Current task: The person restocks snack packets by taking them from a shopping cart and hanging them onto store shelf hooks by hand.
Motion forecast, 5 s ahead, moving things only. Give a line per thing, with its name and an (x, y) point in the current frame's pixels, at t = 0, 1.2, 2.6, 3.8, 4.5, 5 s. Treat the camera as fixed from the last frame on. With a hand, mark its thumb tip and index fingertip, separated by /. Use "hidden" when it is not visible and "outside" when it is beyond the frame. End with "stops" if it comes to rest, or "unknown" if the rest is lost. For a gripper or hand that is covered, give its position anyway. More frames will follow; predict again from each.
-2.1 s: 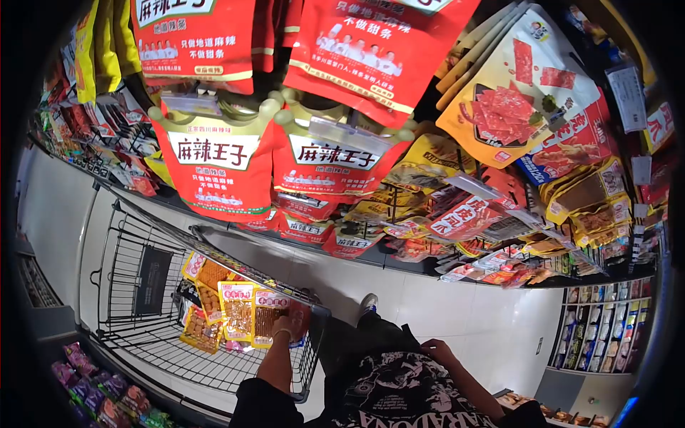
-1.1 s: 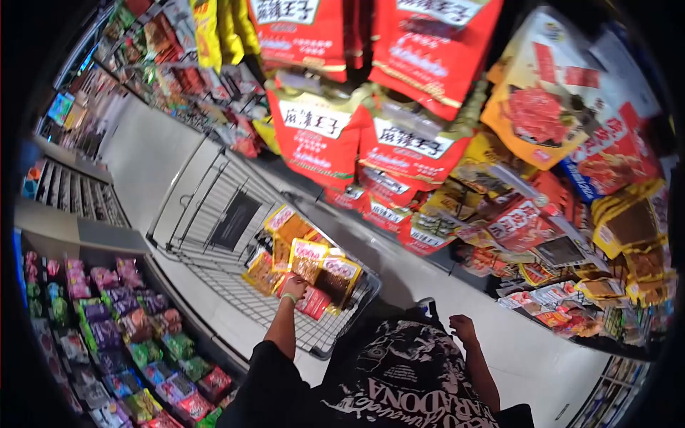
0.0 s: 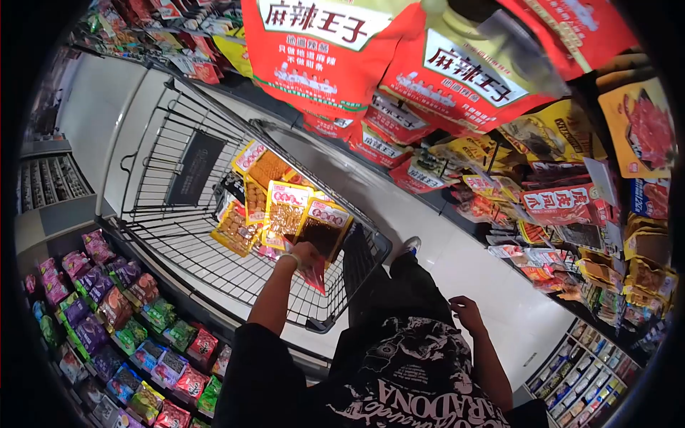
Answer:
red and blue chicken feet packet: (310, 272) (586, 302) (669, 215) (667, 207) stops
yellow packet of dark tofu rolls: (323, 228) (323, 228) (323, 228) (323, 231) (345, 238) (354, 261)
right hand: (453, 305)/(451, 302) (577, 335)/(574, 320) (665, 263)/(660, 255) (456, 301)/(456, 294) (454, 312)/(458, 305) (468, 278)/(471, 266)

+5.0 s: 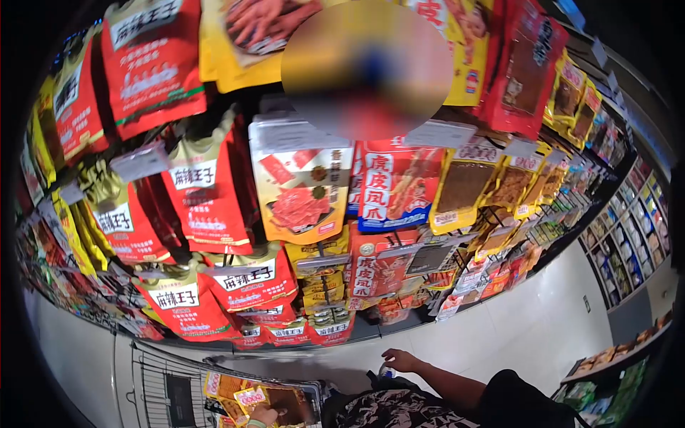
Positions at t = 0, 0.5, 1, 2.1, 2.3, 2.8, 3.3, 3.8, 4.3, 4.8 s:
yellow packet of dark tofu rolls: (287, 407) (395, 321) (482, 269) (493, 198) (482, 194) (473, 195) stops
yellow packet of shredded tofu: (253, 403) (253, 403) (253, 403) (253, 403) (253, 403) (253, 403) (253, 403) (253, 403) (262, 405) (283, 395)
left hand: (288, 412)/(278, 409) (387, 348)/(383, 333) (509, 197)/(488, 162) (539, 171)/(515, 138) (530, 181)/(506, 147) (384, 321)/(387, 314) (291, 419)/(292, 418) (281, 420)/(276, 422) (264, 415)/(248, 415) (285, 398)/(283, 400)
right hand: (384, 366)/(383, 357) (405, 341)/(395, 325) (485, 290)/(484, 277) (503, 216)/(502, 202) (494, 210)/(494, 199) (475, 274)/(481, 262) (413, 374)/(415, 374) (413, 388)/(414, 384) (418, 395)/(420, 390) (409, 400)/(410, 397)

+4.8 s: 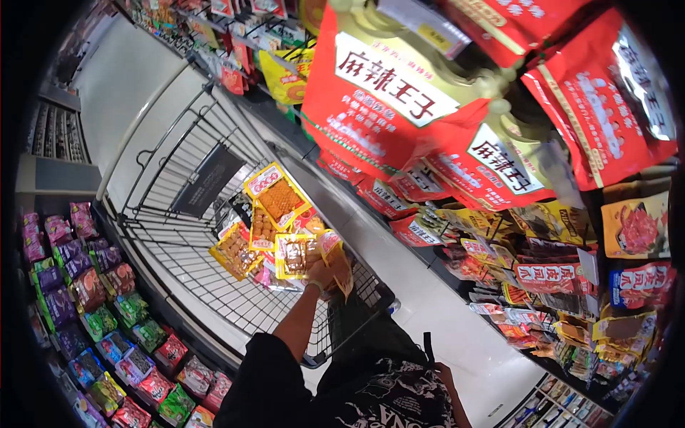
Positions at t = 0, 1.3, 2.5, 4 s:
yellow packet of shredded tofu: (336, 262) (489, 347) (526, 374) (568, 332)
wire shopping cart: (252, 225) (284, 267) (308, 276) (582, 397)
left hand: (334, 266)/(328, 264) (394, 325)/(386, 318) (383, 308)/(374, 298) (587, 358)/(591, 347)
right hand: (429, 370)/(429, 366) (496, 367)/(494, 358) (528, 388)/(525, 384) (569, 346)/(568, 341)

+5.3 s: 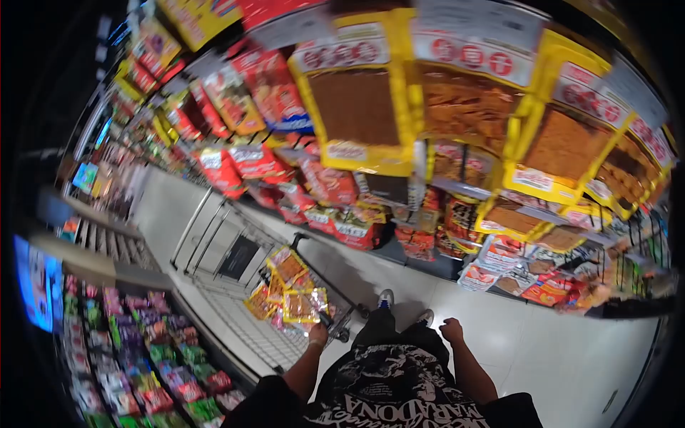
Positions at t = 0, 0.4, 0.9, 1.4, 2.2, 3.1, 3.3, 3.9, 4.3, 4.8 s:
yellow packet of tofu slices: (304, 305) (304, 305) (299, 302) (319, 305) (285, 303) (393, 399) (388, 394) (401, 357) (424, 327) (526, 286)
left hand: (322, 323)/(324, 325) (328, 321)/(329, 324) (299, 323)/(303, 321) (298, 313)/(296, 315) (271, 313)/(271, 307) (331, 404)/(343, 393) (336, 398)/(348, 389) (359, 355)/(367, 350) (387, 331)/(392, 327) (497, 310)/(502, 283)
right hand: (439, 327)/(444, 321) (432, 343)/(433, 339) (405, 365)/(409, 363) (394, 400)/(396, 399) (379, 396)/(383, 393) (376, 422)/(396, 410) (373, 420)/(392, 405) (394, 381)/(397, 376) (426, 349)/(430, 342) (541, 304)/(538, 300)

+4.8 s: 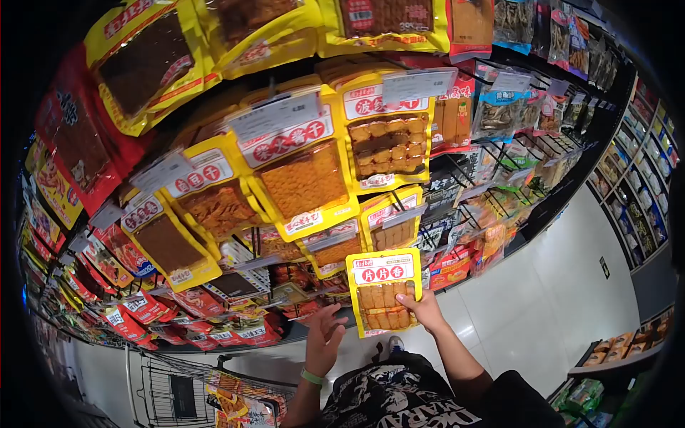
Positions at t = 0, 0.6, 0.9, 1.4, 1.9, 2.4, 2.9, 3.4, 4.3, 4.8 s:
yellow packet of tofu slices: (385, 292) (399, 250) (397, 252) (395, 245) (398, 244) (397, 238) (397, 223) (393, 227) stops
left hand: (344, 330)/(333, 309) (404, 244)/(378, 220) (404, 248)/(378, 224) (408, 252)/(379, 231) (411, 259)/(384, 231) (413, 273)/(389, 247) (361, 325)/(346, 301) (245, 398)/(241, 393) (272, 417)/(275, 416) (264, 415)/(265, 417)
right hand: (398, 298)/(396, 296) (415, 251)/(412, 248) (416, 253)/(414, 251) (413, 245)/(413, 248) (413, 244)/(413, 247) (408, 234)/(406, 234) (408, 234)/(416, 230) (383, 339)/(385, 328) (386, 403)/(394, 400) (380, 408)/(386, 403)

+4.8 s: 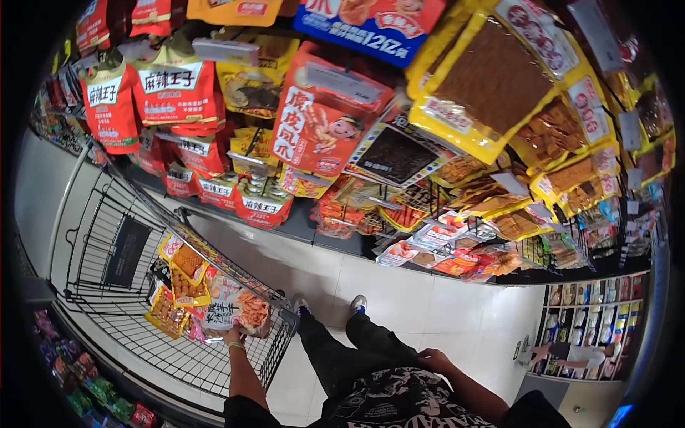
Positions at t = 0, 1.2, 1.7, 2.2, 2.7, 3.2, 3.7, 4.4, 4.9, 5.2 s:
white konjac snack packet: (236, 308) (389, 287) (460, 265) (480, 255) (461, 273) (456, 270) (463, 264) (470, 272) (485, 293) (492, 288)
left hand: (234, 320)/(232, 322) (418, 337)/(421, 325) (495, 313)/(490, 298) (507, 302)/(501, 294) (487, 315)/(481, 300) (483, 314)/(476, 299) (492, 305)/(489, 302) (498, 314)/(496, 303) (504, 319)/(500, 313) (511, 314)/(508, 308)
right hand: (418, 361)/(419, 357) (452, 330)/(440, 307) (502, 299)/(497, 283) (531, 294)/(530, 278) (532, 294)/(522, 294) (531, 296)/(523, 293) (527, 305)/(521, 294) (522, 316)/(516, 306) (523, 324)/(517, 315) (534, 306)/(530, 299)

